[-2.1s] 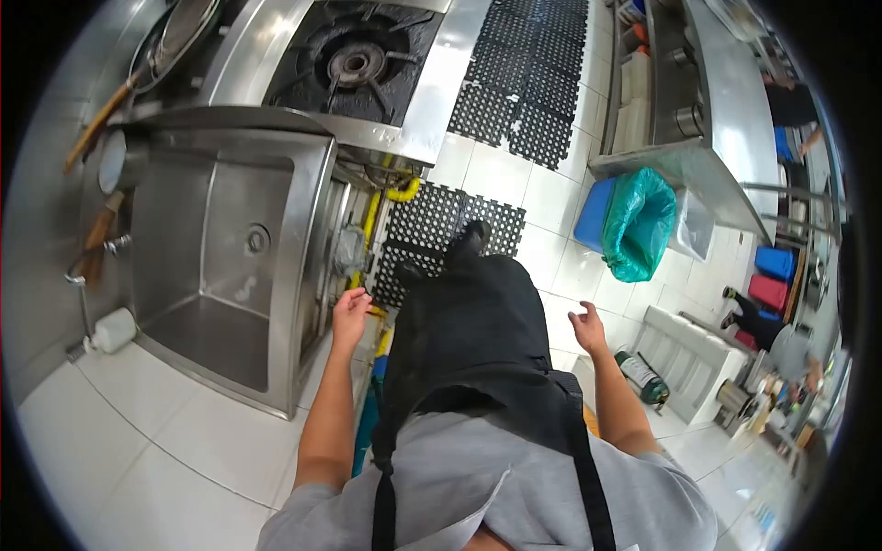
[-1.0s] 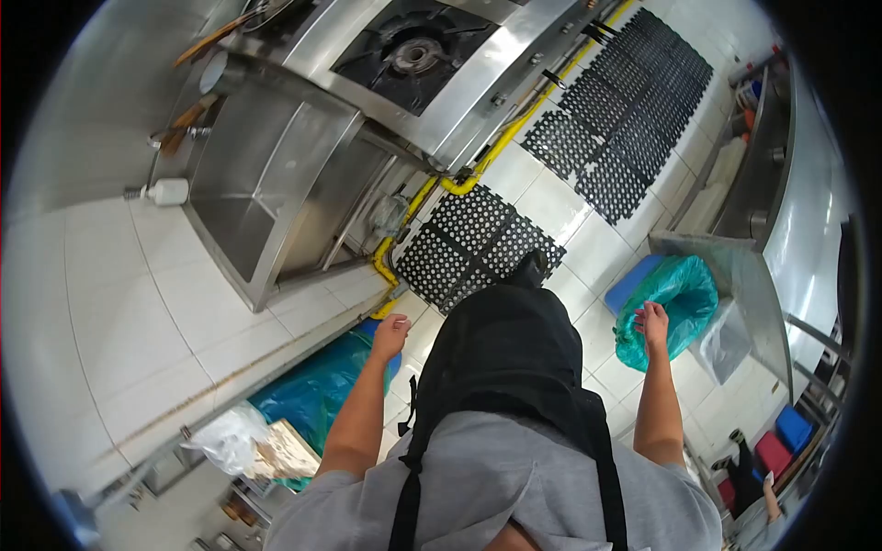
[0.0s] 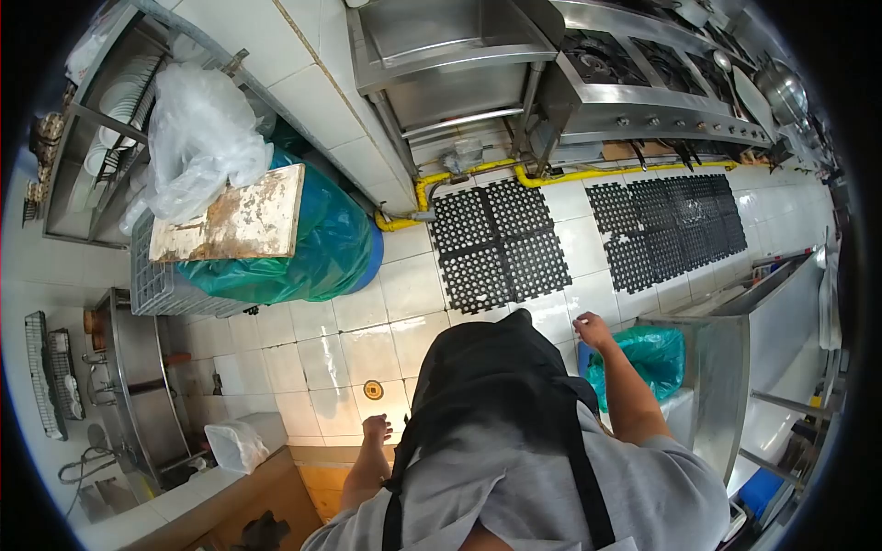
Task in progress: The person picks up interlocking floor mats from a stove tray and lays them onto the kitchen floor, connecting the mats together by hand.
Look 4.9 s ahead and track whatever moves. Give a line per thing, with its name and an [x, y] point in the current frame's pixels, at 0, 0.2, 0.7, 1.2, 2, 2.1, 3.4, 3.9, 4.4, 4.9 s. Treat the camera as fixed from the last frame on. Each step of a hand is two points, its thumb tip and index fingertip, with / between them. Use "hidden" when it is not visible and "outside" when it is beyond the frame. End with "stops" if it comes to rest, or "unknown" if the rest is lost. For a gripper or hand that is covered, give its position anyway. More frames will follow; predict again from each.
left hand: [382, 406]/[385, 408] [388, 403]/[391, 402] [398, 333]/[396, 333] [482, 228]/[480, 229] [510, 153]/[509, 156] [551, 141]/[550, 143] [770, 157]/[768, 159] [752, 155]/[749, 154] [757, 175]/[754, 177] [799, 205]/[798, 207]
right hand: [575, 322]/[579, 321] [575, 330]/[579, 328] [611, 387]/[612, 388] [593, 373]/[590, 381] [642, 272]/[640, 281] [635, 302]/[632, 308] [757, 256]/[754, 259] [802, 212]/[801, 213] [797, 147]/[795, 146] [794, 151]/[791, 150]

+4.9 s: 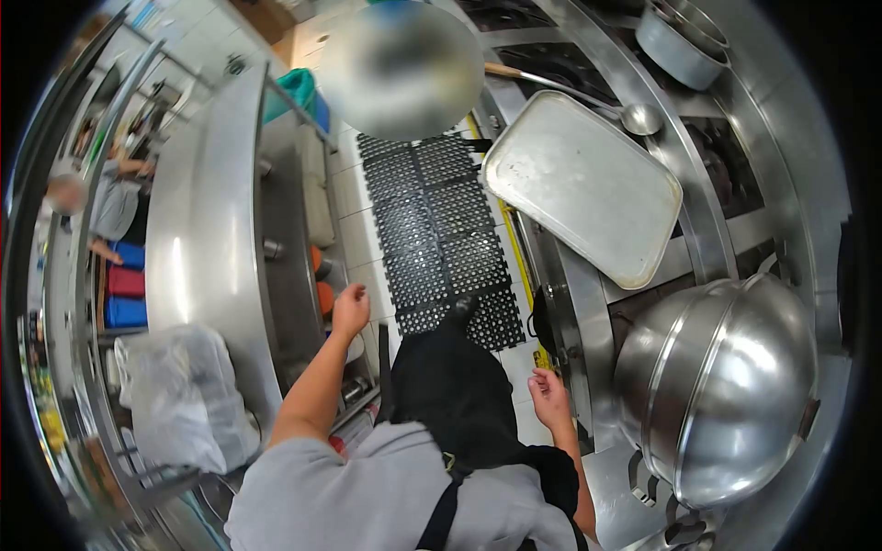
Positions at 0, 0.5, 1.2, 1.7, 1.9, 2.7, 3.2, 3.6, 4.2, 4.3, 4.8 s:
left hand: [365, 294]/[363, 288] [296, 364]/[283, 353] [281, 385]/[260, 370] [282, 378]/[259, 363] [281, 378]/[259, 363] [281, 379]/[259, 366] [279, 380]/[257, 366] [276, 383]/[254, 369] [269, 373]/[247, 364] stops
right hand: [531, 383]/[535, 372] [562, 412]/[566, 404] [544, 409]/[557, 396] [541, 401]/[556, 393] [541, 402]/[557, 394] [539, 403]/[554, 395] [537, 404]/[553, 391] [512, 409]/[531, 394] [483, 249]/[484, 257] [477, 235]/[477, 243] [504, 199]/[482, 199]

